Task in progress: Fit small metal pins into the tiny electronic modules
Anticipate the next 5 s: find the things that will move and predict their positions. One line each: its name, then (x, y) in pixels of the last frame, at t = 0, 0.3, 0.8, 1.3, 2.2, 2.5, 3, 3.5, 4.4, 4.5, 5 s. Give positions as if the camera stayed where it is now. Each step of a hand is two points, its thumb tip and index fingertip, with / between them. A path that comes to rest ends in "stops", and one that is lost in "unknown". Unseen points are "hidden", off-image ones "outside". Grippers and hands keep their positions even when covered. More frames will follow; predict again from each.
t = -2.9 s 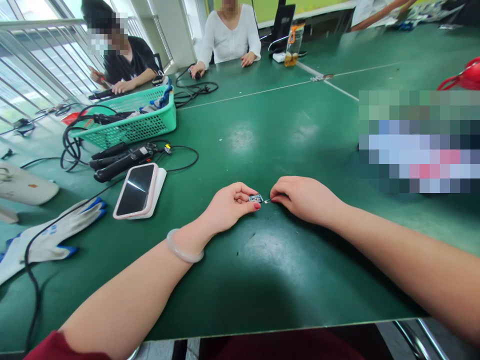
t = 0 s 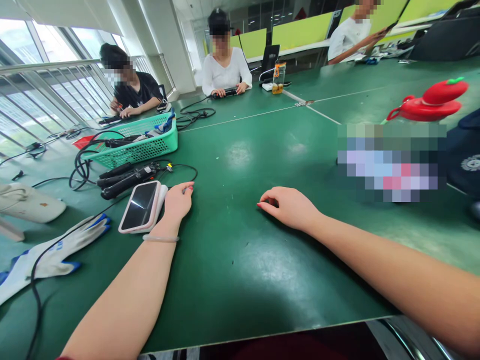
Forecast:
small silver metal pin: hidden hidden hidden (252, 211) (265, 204) hidden hidden hidden hidden hidden hidden
left hand: (191, 188)/(194, 184) (241, 202)/(247, 195) (243, 201)/(250, 198) (245, 209)/(250, 199) (244, 208)/(245, 201) (239, 203)/(241, 197) (239, 204)/(240, 198) (238, 208)/(240, 200) (243, 211)/(242, 204) (244, 210)/(243, 204) (239, 206)/(239, 199)
right hand: (259, 205)/(262, 208) (256, 214)/(252, 208) (254, 218)/(247, 213) (256, 206)/(251, 210) (267, 200)/(264, 199) (261, 205)/(260, 209) (248, 214)/(248, 215) (249, 210)/(252, 214) (250, 208)/(252, 211) (248, 209)/(251, 211) (245, 216)/(249, 213)

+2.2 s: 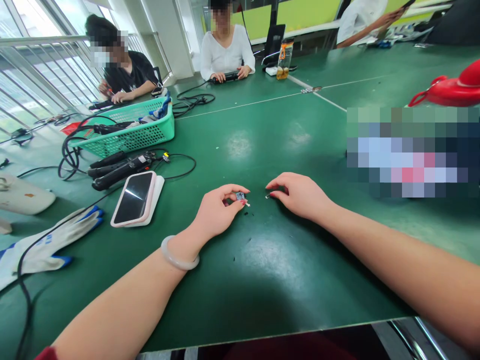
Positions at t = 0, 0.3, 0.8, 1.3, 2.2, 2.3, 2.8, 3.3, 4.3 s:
left hand: (246, 200)/(248, 193) (240, 195)/(242, 189) (240, 196)/(241, 190) (239, 200)/(241, 192) (245, 204)/(244, 196) (245, 203)/(244, 196) (240, 199)/(240, 191) (241, 199)/(241, 192) (252, 210)/(247, 200)
right hand: (271, 192)/(267, 191) (264, 198)/(263, 202) (249, 207)/(249, 208) (251, 203)/(254, 207) (252, 201)/(253, 204) (250, 202)/(253, 204) (247, 209)/(251, 206) (251, 204)/(254, 206) (253, 199)/(253, 203)

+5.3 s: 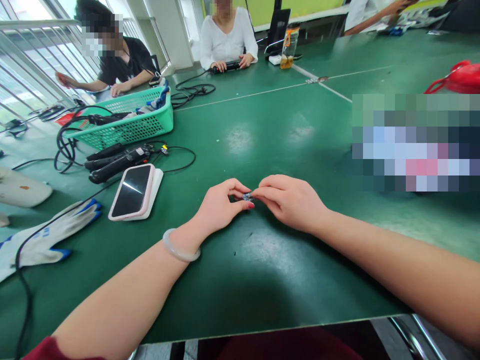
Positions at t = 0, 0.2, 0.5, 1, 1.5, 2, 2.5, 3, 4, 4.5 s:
tiny blue electronic module: (247, 197) (242, 188) (242, 188) (246, 193) (248, 194) (250, 198) (251, 201) (252, 204) (247, 196) hidden
left hand: (254, 205)/(249, 195) (248, 191)/(242, 186) (248, 193)/(241, 187) (256, 202)/(244, 196) (255, 201)/(246, 194) (258, 206)/(250, 198) (258, 210)/(250, 201) (261, 214)/(250, 205) (257, 200)/(256, 193) (182, 179)/(189, 174)
right hand: (260, 196)/(253, 198) (254, 203)/(251, 203) (251, 205)/(252, 209) (261, 194)/(259, 197) (272, 194)/(272, 195) (268, 191)/(267, 197) (274, 193)/(273, 196) (264, 197)/(261, 203) (248, 204)/(256, 202) (264, 187)/(271, 191)

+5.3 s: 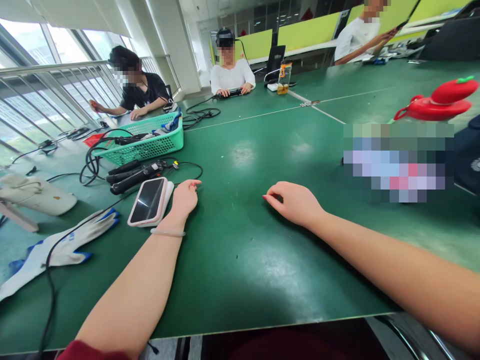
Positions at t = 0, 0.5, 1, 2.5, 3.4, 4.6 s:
left hand: (191, 184)/(199, 182) (235, 190)/(240, 185) (238, 192)/(245, 193) (254, 211)/(258, 196) (249, 204)/(251, 195) (248, 209)/(245, 202)
right hand: (266, 196)/(270, 202) (257, 210)/(253, 200) (258, 209)/(250, 208) (257, 206)/(256, 200) (262, 205)/(263, 210) (257, 211)/(258, 215)

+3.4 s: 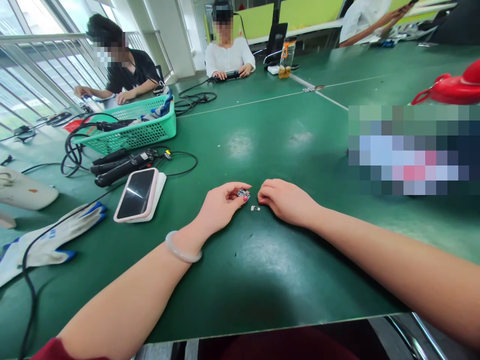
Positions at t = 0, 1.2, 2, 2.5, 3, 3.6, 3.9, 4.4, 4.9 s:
tiny blue electronic module: (243, 193) (242, 196) (248, 204) (247, 203) (240, 192) (243, 194) stops
left hand: (248, 197)/(250, 187) (247, 203)/(244, 195) (256, 213)/(251, 204) (256, 212)/(251, 203) (244, 199)/(240, 192) (249, 202)/(243, 194) stops
right hand: (261, 198)/(263, 204) (256, 204)/(258, 209) (254, 202)/(253, 206) (255, 201)/(251, 206) (253, 206)/(247, 207) (254, 199)/(250, 199) (257, 195)/(251, 195) (257, 207)/(258, 205) (258, 201)/(258, 207)

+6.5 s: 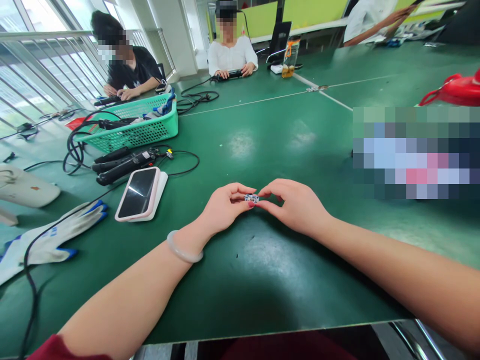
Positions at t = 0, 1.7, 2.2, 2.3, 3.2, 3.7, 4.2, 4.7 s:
tiny blue electronic module: (252, 198) hidden (221, 184) (239, 189) (248, 190) (243, 193) (248, 192) (251, 197)
left hand: (257, 203)/(256, 192) (185, 182)/(190, 179) (229, 182)/(234, 175) (247, 189)/(251, 178) (249, 191)/(253, 181) (246, 189)/(253, 186) (248, 198)/(255, 185) (254, 204)/(257, 189)
right hand: (257, 202)/(259, 199) (263, 195)/(262, 188) (256, 209)/(255, 197) (256, 210)/(254, 193) (261, 204)/(254, 206) (264, 200)/(250, 200) (262, 201)/(260, 200) (264, 199)/(262, 197)

